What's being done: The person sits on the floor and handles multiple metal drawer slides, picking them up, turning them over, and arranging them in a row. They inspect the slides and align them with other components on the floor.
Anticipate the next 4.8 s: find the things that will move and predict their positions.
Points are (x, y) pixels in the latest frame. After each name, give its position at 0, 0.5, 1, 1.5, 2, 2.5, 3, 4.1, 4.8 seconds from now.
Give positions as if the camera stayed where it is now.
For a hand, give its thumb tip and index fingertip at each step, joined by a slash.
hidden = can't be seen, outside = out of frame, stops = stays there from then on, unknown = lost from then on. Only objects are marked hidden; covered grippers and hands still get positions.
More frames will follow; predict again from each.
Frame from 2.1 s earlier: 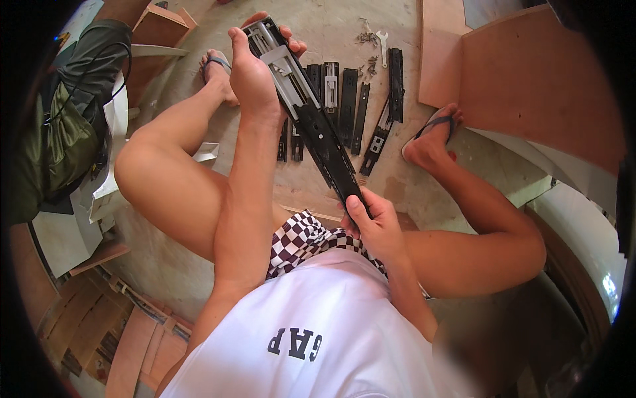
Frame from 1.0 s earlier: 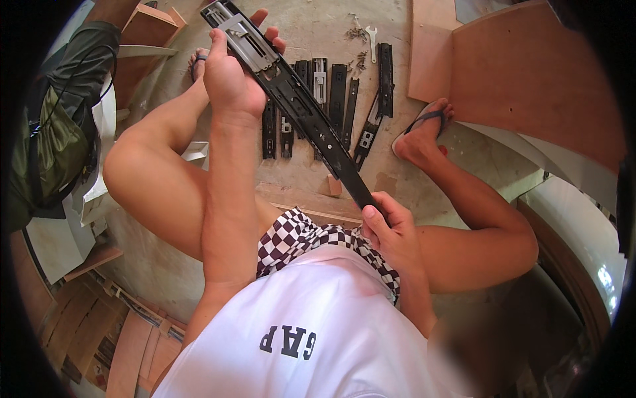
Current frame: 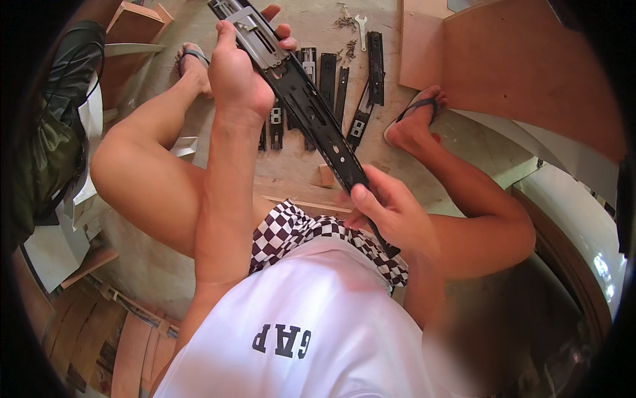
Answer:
black telescopic drawer slide assembly: (308, 107) (302, 103) (301, 72) (331, 67) (347, 72) (324, 64) (307, 58) (306, 19) (297, 25)
left hand: (217, 26)/(255, 11) (213, 19)/(253, 9) (239, 22)/(289, 15) (220, 18)/(251, 23) (227, 32)/(238, 34) (194, 30)/(231, 37) (195, 30)/(246, 32) (259, 2)/outside (229, 7)/outside
right hand: (352, 184)/(343, 184) (352, 177)/(340, 179) (350, 157)/(352, 170) (388, 106)/(395, 100) (397, 102)/(414, 62) (430, 106)/(437, 97) (415, 95)/(426, 78) (405, 65)/(424, 61) (409, 84)/(403, 61)

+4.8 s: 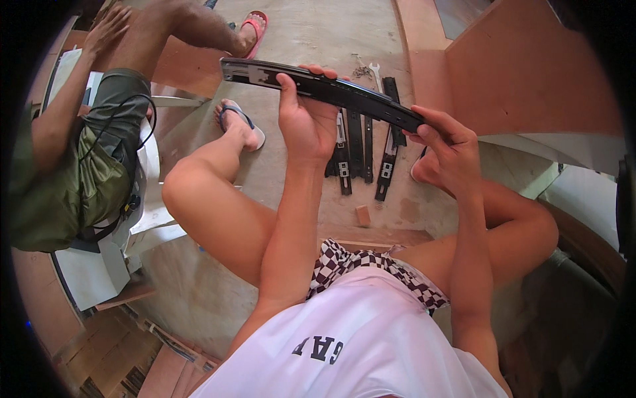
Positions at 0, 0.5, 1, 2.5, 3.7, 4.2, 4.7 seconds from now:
black telescopic drawer slide assembly: (328, 91) (326, 91) (323, 90) (335, 100) (389, 160) (399, 160) (395, 136)
left hand: (273, 77)/(305, 68) (274, 77)/(306, 69) (282, 80)/(320, 74) (305, 83)/(334, 83) (399, 153)/(396, 165) (406, 161)/(404, 171) (393, 172)/(390, 173)
right hand: (420, 128)/(413, 109) (417, 129)/(411, 108) (408, 134)/(403, 116) (396, 140)/(391, 112) (404, 118)/(408, 97) (419, 113)/(421, 104) (389, 123)/(393, 124)

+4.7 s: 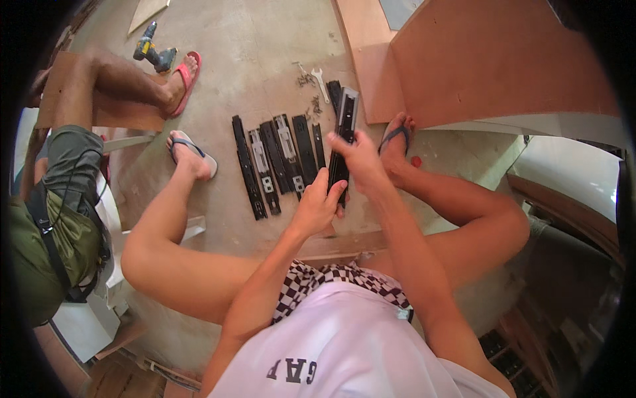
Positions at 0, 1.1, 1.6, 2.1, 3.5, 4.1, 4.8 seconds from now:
black telescopic drawer slide assembly: (343, 144) (374, 84) stops
wide black slide rail: (305, 149) (305, 149) (305, 149) (305, 149) (317, 159) stops
narrow black inner slide rail: (320, 151) (320, 151) (320, 151) (342, 139) (330, 162) (328, 159) (327, 164)
left hand: (344, 184)/(342, 184) (320, 234)/(330, 225) (255, 171)/(248, 164) (317, 167)/(297, 162) (316, 169)/(319, 167) (320, 174)/(319, 171) (294, 169)/(286, 173)
right hand: (334, 132)/(340, 131) (356, 91)/(364, 96) (321, 156)/(329, 151) (343, 144)/(352, 143) (321, 162)/(321, 170) (322, 162)/(323, 170) (323, 167)/(326, 172)

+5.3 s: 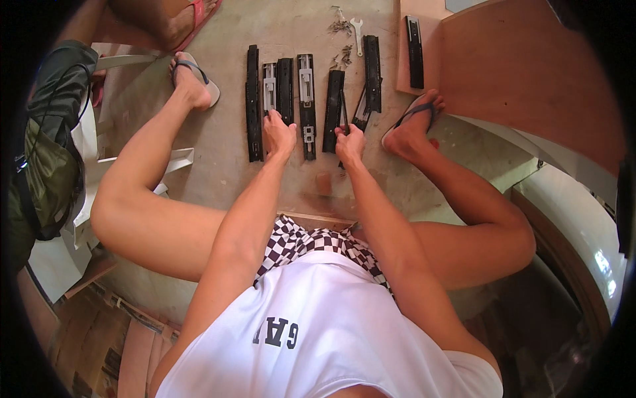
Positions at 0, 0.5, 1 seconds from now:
narrow black inner slide rail: (345, 118) (349, 117) (385, 101)
left hand: (293, 124)/(278, 117) (310, 134)/(295, 131) (344, 151)/(336, 144)
right hand: (342, 132)/(340, 129) (343, 125)/(350, 127) (372, 104)/(381, 110)

